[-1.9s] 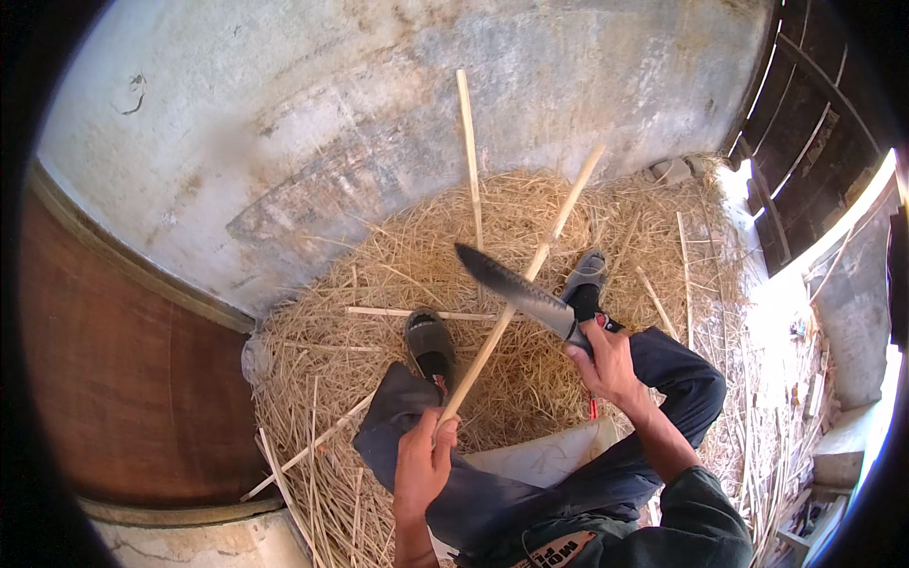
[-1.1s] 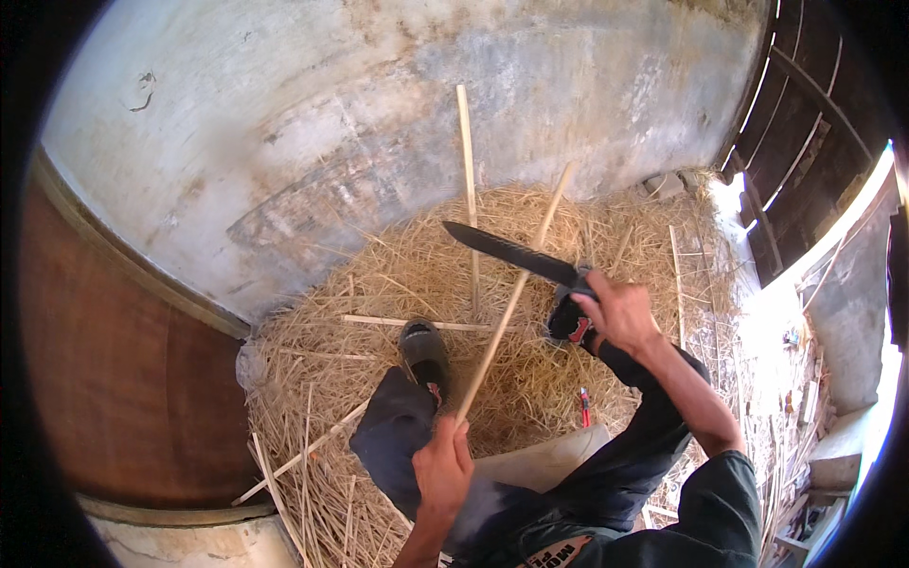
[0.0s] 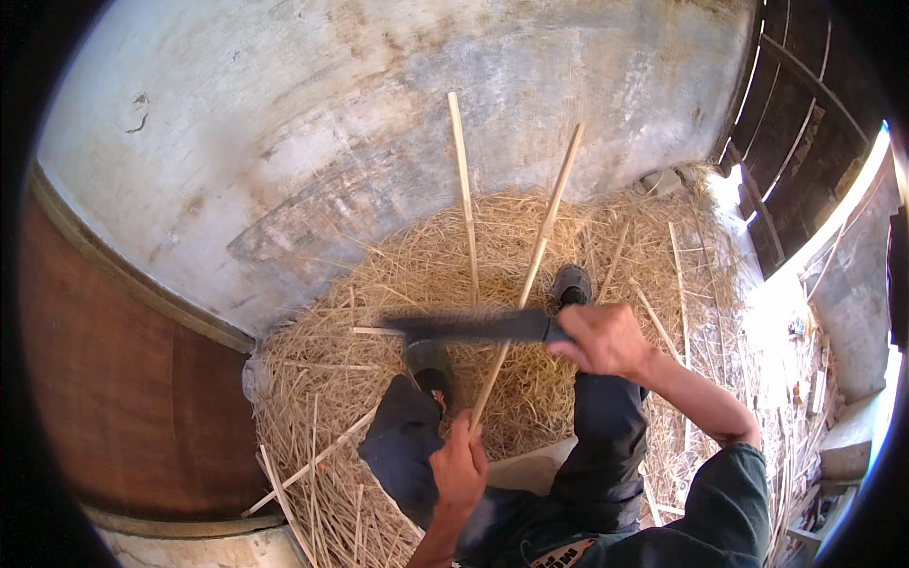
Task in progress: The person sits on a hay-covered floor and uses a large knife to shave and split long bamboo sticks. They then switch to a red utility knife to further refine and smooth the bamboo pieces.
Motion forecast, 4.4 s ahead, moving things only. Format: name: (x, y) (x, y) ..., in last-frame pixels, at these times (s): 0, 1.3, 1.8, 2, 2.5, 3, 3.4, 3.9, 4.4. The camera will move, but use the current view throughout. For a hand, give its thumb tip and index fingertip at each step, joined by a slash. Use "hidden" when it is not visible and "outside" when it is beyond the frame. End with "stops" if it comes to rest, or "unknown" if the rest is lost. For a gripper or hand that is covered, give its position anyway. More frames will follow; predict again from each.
large black knife: (483, 328) (516, 291) (508, 298) (507, 314) (519, 282) (535, 247) (533, 322) (531, 343) (488, 336)
flat bamboo stick: (530, 278) (546, 276) (543, 272) (543, 276) (533, 280) (490, 314) (441, 314) (467, 300) (467, 307)
left hand: (476, 427)/(469, 410) (508, 447)/(512, 447) (487, 433)/(499, 457) (488, 434)/(499, 456) (498, 433)/(495, 447) (399, 428)/(388, 418) (423, 305)/(409, 289) (464, 277)/(457, 269) (458, 292)/(452, 278)
right hand: (548, 348)/(570, 326) (593, 328)/(620, 300) (590, 343)/(609, 316) (586, 351)/(603, 323) (581, 328)/(607, 305) (586, 299)/(589, 311) (550, 353)/(534, 374) (532, 364)/(519, 375) (492, 363)/(493, 377)

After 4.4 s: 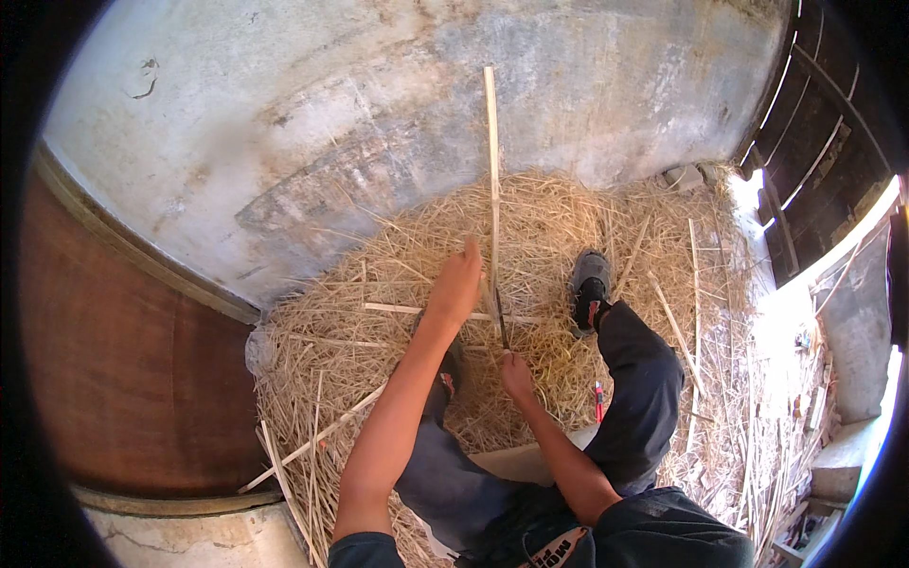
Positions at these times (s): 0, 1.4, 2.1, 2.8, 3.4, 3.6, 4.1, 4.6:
large black knife: (501, 321) (514, 353) (498, 277) (505, 330) (515, 291) (504, 331) (526, 287) (516, 329)
flat bamboo stick: (486, 291) (463, 305) (466, 305) (458, 313) (465, 313) (470, 310) (467, 317) (462, 318)
left hand: (476, 275)/(471, 260) (446, 297)/(446, 280) (447, 290)/(447, 268) (440, 300)/(442, 285) (441, 298)/(443, 294) (448, 300)/(452, 294) (445, 304)/(448, 303) (445, 296)/(436, 312)
right hand: (504, 349)/(503, 362) (511, 358)/(524, 357) (505, 319)/(497, 329) (517, 361)/(517, 361) (526, 322)/(515, 347) (515, 351)/(513, 374) (520, 332)/(511, 335) (527, 357)/(518, 371)

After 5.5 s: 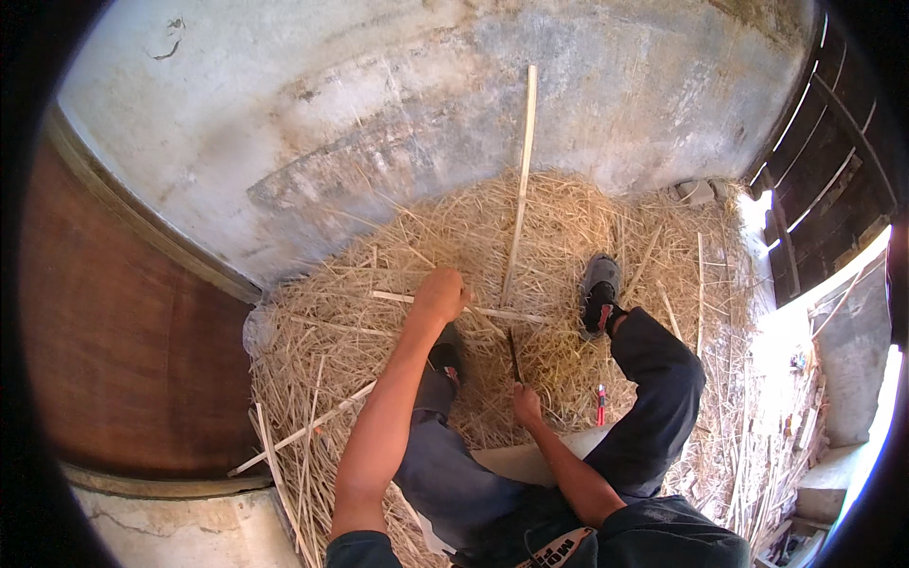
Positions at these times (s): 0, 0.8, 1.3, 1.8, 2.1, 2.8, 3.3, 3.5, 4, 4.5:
large black knife: (514, 359) (506, 305) (506, 344) (523, 370) (522, 357) (520, 328) (597, 266) (609, 256) (604, 273) (671, 180)
flat bamboo stick: (474, 312) (474, 312) (473, 311) (478, 314) (479, 313) (476, 346) (563, 340) (580, 328) (584, 312) (554, 290)
left hand: (468, 297)/(448, 303) (460, 291)/(444, 298) (459, 296)/(450, 297) (466, 292)/(451, 302) (464, 295)/(450, 302) (461, 365)/(439, 367) (485, 450)/(467, 450) (502, 449)/(486, 451) (503, 445)/(491, 443) (498, 436)/(503, 456)
right hand: (511, 382)/(516, 393) (512, 336)/(511, 351) (510, 370)/(512, 386) (520, 374)/(532, 371) (523, 371)/(535, 367) (530, 363)/(533, 369) (634, 314)/(653, 303) (649, 301)/(668, 290) (642, 298)/(661, 280) (691, 235)/(685, 255)

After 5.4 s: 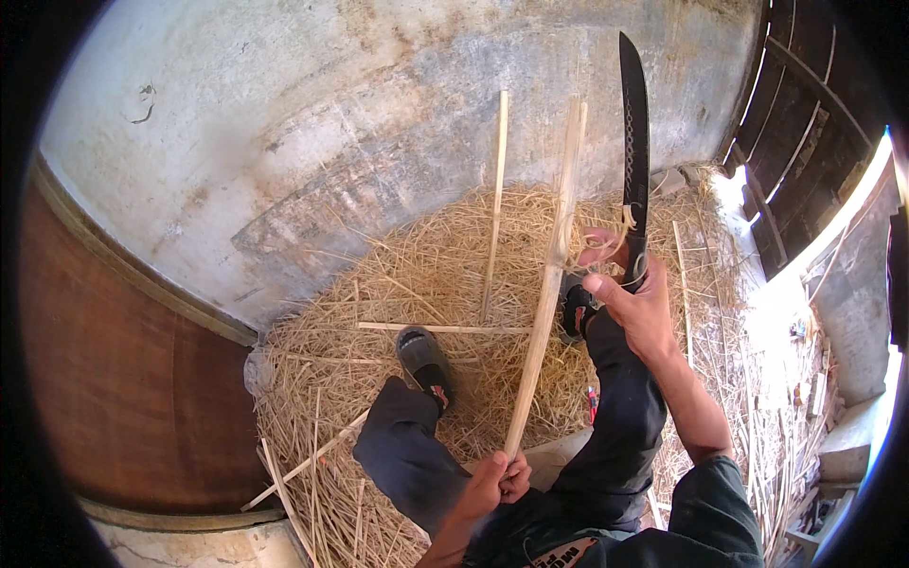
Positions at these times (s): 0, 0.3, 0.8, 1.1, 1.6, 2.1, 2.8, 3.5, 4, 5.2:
large black knife: (635, 163) (593, 207) (632, 236) (623, 237) (617, 238) (612, 237) (629, 241) (549, 348) (560, 380) (524, 356)
flat bamboo stick: (551, 284) (532, 303) (533, 244) (513, 227) (484, 223) (439, 234) (500, 258) (476, 391) (485, 337) (497, 334)
pale bamboo stick: (498, 200) (498, 200) (498, 200) (498, 200) (477, 197) (426, 211) stops
left hand: (497, 448)/(513, 474) (503, 433)/(524, 457) (522, 286)/(530, 307) (506, 251)/(514, 269) (485, 256)/(497, 273) (445, 275)/(459, 289) (484, 331)/(505, 342) (451, 409)/(447, 400) (471, 325)/(469, 320) (488, 327)/(485, 331)
right hand: (587, 277)/(591, 239) (576, 277)/(571, 266) (609, 299)/(603, 290) (605, 302)/(600, 292) (601, 303)/(594, 294) (598, 305)/(592, 296) (615, 300)/(605, 297) (552, 386)/(558, 392) (555, 386)/(554, 400) (535, 372)/(528, 389)

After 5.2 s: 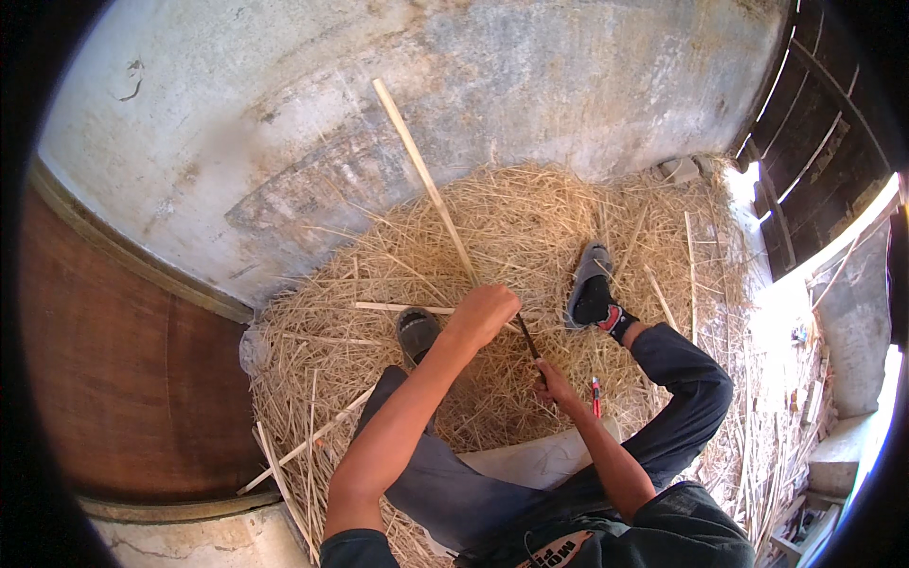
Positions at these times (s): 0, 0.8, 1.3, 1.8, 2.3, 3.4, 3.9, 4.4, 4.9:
large black knife: (530, 342) (544, 337) (529, 345) (527, 334) (523, 349) (533, 370) (525, 342) (538, 373) (523, 339)
left hand: (495, 314)/(493, 319) (486, 312)/(484, 313) (500, 324)/(508, 319) (473, 328)/(466, 319) (481, 320)/(477, 309) stops
right hand: (540, 359)/(532, 377) (551, 366)/(546, 380) (536, 364)/(534, 379) (537, 360)/(536, 370) (524, 374)/(530, 378) (533, 387)/(535, 401) (534, 368)/(532, 384) (530, 384)/(537, 387) (535, 361)/(535, 378)

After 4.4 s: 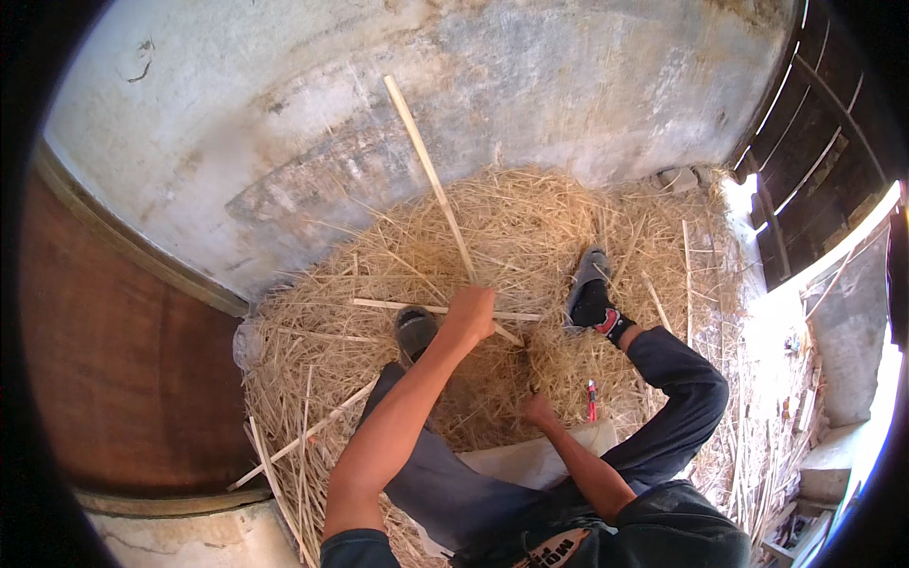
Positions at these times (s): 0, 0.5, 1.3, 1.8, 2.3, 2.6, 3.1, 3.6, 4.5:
large black knife: (531, 376) (517, 342) (518, 343) (545, 297) (519, 308) (526, 371) (536, 311) (547, 297) (529, 364)
right hand: (523, 387)/(530, 391) (529, 364)/(528, 381) (516, 364)/(519, 366) (542, 347)/(529, 362) (520, 350)/(519, 356) (520, 390)/(526, 399) (544, 346)/(534, 363) (554, 343)/(538, 357) (531, 389)/(532, 399)

